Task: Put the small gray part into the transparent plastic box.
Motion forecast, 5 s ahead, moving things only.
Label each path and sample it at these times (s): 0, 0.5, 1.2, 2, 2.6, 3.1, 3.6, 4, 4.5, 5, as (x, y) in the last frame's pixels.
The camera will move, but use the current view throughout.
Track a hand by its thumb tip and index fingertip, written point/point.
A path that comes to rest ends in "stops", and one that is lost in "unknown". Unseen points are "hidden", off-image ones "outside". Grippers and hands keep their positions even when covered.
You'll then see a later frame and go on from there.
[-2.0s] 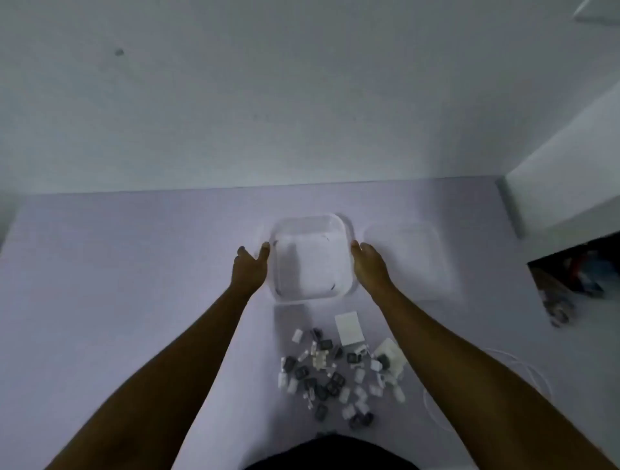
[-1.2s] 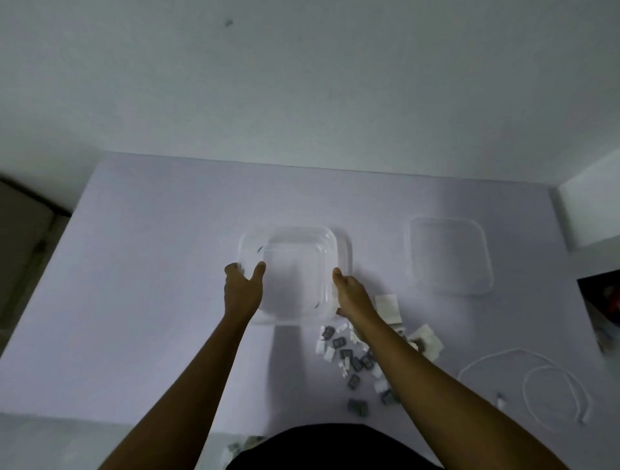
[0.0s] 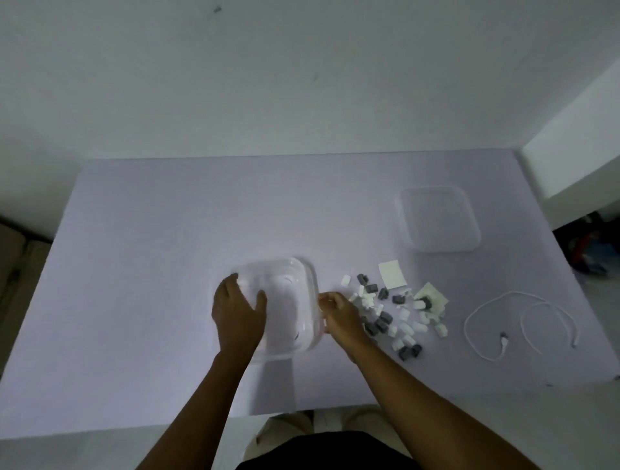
handful of small gray parts: hidden hidden (367, 277) (376, 287) (370, 287) (342, 302) (349, 304) (355, 306) (367, 307) (362, 296)
handful of small gray parts: hidden (386, 293) (390, 290) (401, 299) (417, 305) (403, 313) (391, 318) (409, 313) (421, 331) (412, 334)
left hand: (261, 292)/(234, 278) (364, 279)/(367, 265) (371, 278)/(368, 275) (386, 292)/(375, 284) (374, 280)/(365, 288) (344, 296)/(335, 296) (346, 300)/(339, 302) (353, 299)/(356, 306) (370, 302)/(380, 308) (375, 276)/(377, 306)
right hand: (320, 296)/(317, 302) (396, 299)/(392, 294) (386, 290)/(385, 284) (399, 301)/(399, 295) (418, 296)/(417, 299) (400, 300)/(407, 306) (386, 315)/(386, 312) (398, 304)/(398, 312) (425, 318)/(416, 318) (420, 310)/(406, 322)

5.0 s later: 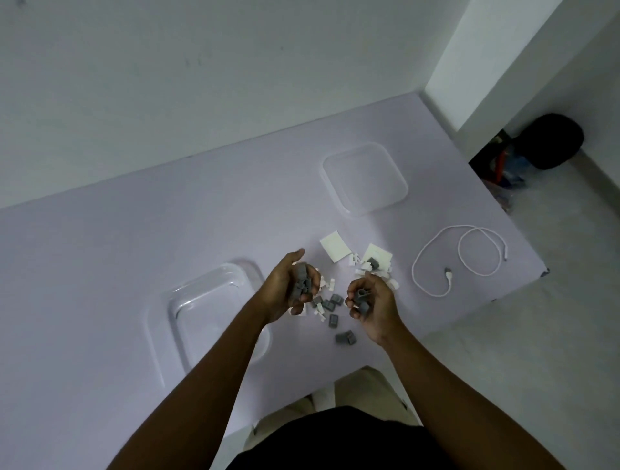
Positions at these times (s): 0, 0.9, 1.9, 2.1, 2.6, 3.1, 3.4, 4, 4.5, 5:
handful of small gray parts: (300, 282) (315, 302) (307, 291) (312, 297) (314, 293) (237, 297) (231, 319) (219, 361) (199, 358) (199, 358)
handful of small gray parts: (361, 300) (360, 292) (356, 291) (349, 298) (333, 298) (285, 272) (222, 297) (222, 321) (217, 341) (212, 362)
left hand: (307, 258)/(317, 288) (313, 289)/(302, 284) (317, 288)/(310, 299) (320, 295)/(311, 290) (315, 291)/(309, 288) (235, 299)/(224, 311) (198, 355)/(193, 359) (200, 358)/(193, 351) (146, 350)/(165, 346) (147, 349)/(164, 340)
right hand: (363, 275)/(352, 291) (347, 289)/(353, 296) (351, 267)/(345, 289) (335, 299)/(341, 305) (334, 300)/(339, 301) (284, 277)/(285, 284) (225, 303)/(227, 309) (228, 319)/(224, 328) (184, 353)/(190, 362) (220, 355)/(211, 334)

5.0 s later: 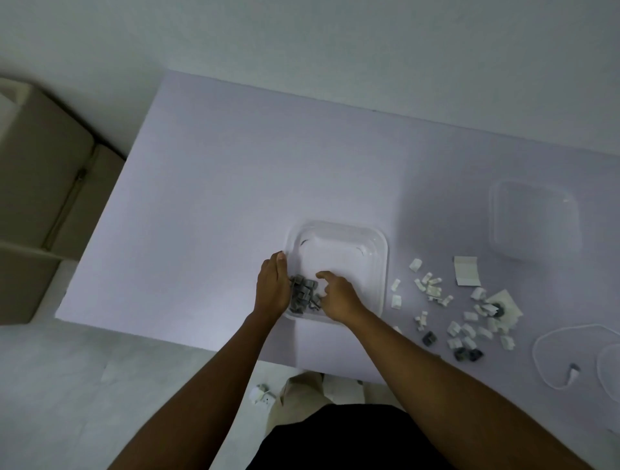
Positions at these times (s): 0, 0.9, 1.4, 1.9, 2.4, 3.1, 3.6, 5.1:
few small gray parts: (429, 338) hidden hidden hidden (454, 340) (470, 350) (475, 336) (337, 289)
few small gray parts: (433, 360) (433, 360) (433, 360) (435, 359) (515, 387) (489, 360) (535, 362) (403, 274)
left hand: (279, 257)/(288, 258) (392, 255)/(389, 248) (438, 341)/(452, 339) (436, 334)/(431, 331) (475, 335)/(464, 340) (481, 352)/(470, 342) (483, 334)/(494, 339) (349, 290)/(331, 299)
right hand: (322, 299)/(320, 277) (424, 306)/(417, 296) (448, 372)/(456, 360) (434, 353)/(437, 353) (521, 377)/(522, 378) (482, 360)/(484, 349) (533, 355)/(533, 357) (396, 253)/(390, 251)

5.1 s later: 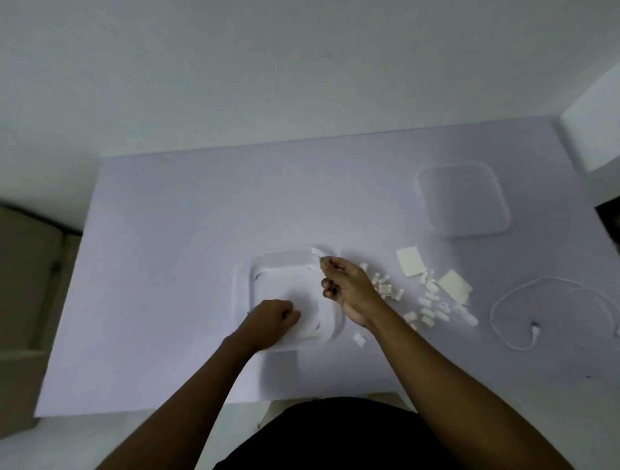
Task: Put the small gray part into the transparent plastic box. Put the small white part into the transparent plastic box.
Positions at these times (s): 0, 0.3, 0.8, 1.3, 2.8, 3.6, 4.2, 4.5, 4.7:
few small gray parts: (287, 314) (277, 321) (260, 333) (260, 333) hidden hidden hidden hidden hidden
few small gray parts: (330, 285) (290, 308) (275, 323) (261, 329) hidden hidden hidden hidden hidden
handful of small white parts: hidden hidden hidden hidden hidden (350, 290) (374, 273) (378, 280) (379, 275)
handful of small white parts: hidden hidden hidden hidden hidden (401, 313) (428, 292) (442, 289) (453, 293)
left hand: (293, 313)/(278, 326) (270, 325)/(260, 329) (229, 290)/(232, 285) (231, 286)/(245, 290) (326, 280)/(324, 262) (364, 307)/(356, 297) (371, 266)/(376, 270) (376, 262)/(375, 273) (375, 267)/(367, 269)
right hand: (318, 268)/(314, 267) (279, 288)/(277, 288) (265, 308)/(266, 313) (266, 329)/(252, 323) (369, 301)/(363, 294) (399, 317)/(398, 304) (427, 293)/(429, 283) (446, 287)/(446, 287) (441, 276)/(449, 288)

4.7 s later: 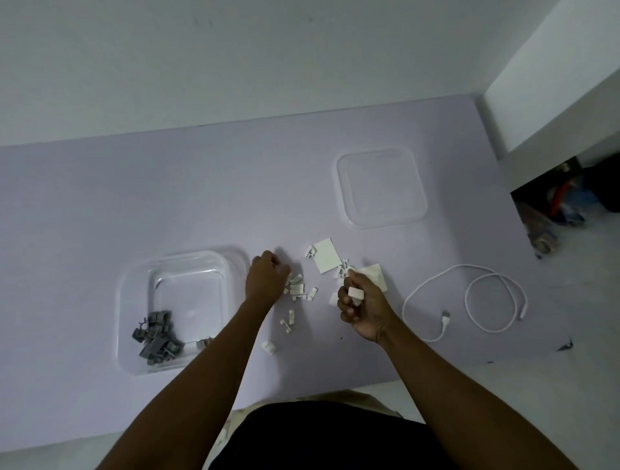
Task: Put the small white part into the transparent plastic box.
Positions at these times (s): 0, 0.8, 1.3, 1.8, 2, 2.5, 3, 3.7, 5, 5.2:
handful of small white parts: (286, 278) (297, 254) (303, 240) (314, 246) (309, 243) hidden hidden (343, 291) (227, 295) (154, 322)
handful of small white parts: (356, 294) (351, 274) (367, 279) (357, 273) (345, 274) (357, 273) (370, 305) (351, 310) (317, 289) (280, 280)
left hand: (285, 267)/(277, 269) (278, 246)/(275, 244) (298, 243)/(303, 241) (320, 252)/(305, 246) (310, 245)/(301, 247) (332, 284)/(319, 281) (334, 297)/(323, 295) (338, 293)/(336, 284) (240, 288)/(225, 302) (185, 312)/(168, 330)
right hand: (344, 276)/(351, 289) (350, 278)/(349, 271) (369, 266)/(363, 268) (348, 270)/(350, 272) (333, 276)/(342, 270) (350, 274)/(355, 275) (356, 306)/(364, 303) (347, 316)/(358, 302) (297, 299)/(311, 299) (247, 292)/(262, 291)

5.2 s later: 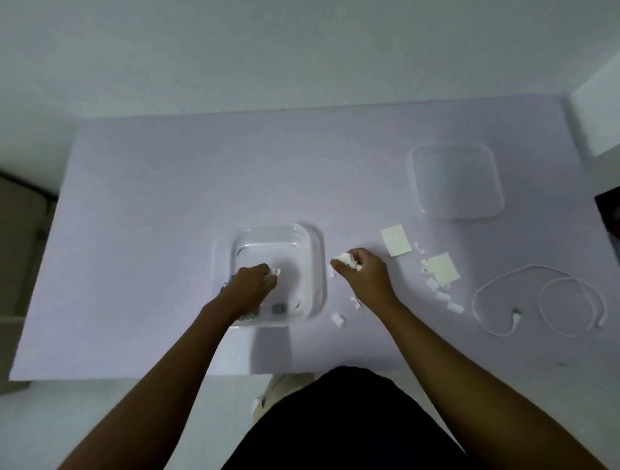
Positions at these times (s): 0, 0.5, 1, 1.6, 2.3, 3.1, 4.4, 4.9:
handful of small white parts: (274, 272) (306, 294) (297, 299) (277, 309) stops
handful of small white parts: (349, 261) (342, 268) (318, 260) (288, 289) (292, 301) stops
left hand: (275, 275)/(261, 288) (305, 296)/(298, 300) (301, 318)/(291, 297) (238, 263)/(226, 239) (239, 271)/(219, 244) (274, 255)/(262, 233) (369, 278)/(369, 275) (382, 274)/(378, 261)
right hand: (334, 263)/(345, 265) (322, 267)/(332, 266) (295, 260)/(308, 262) (273, 301)/(282, 282) (277, 310)/(282, 287) (319, 272)/(318, 267) (427, 300)/(433, 288) (429, 302)/(437, 287)

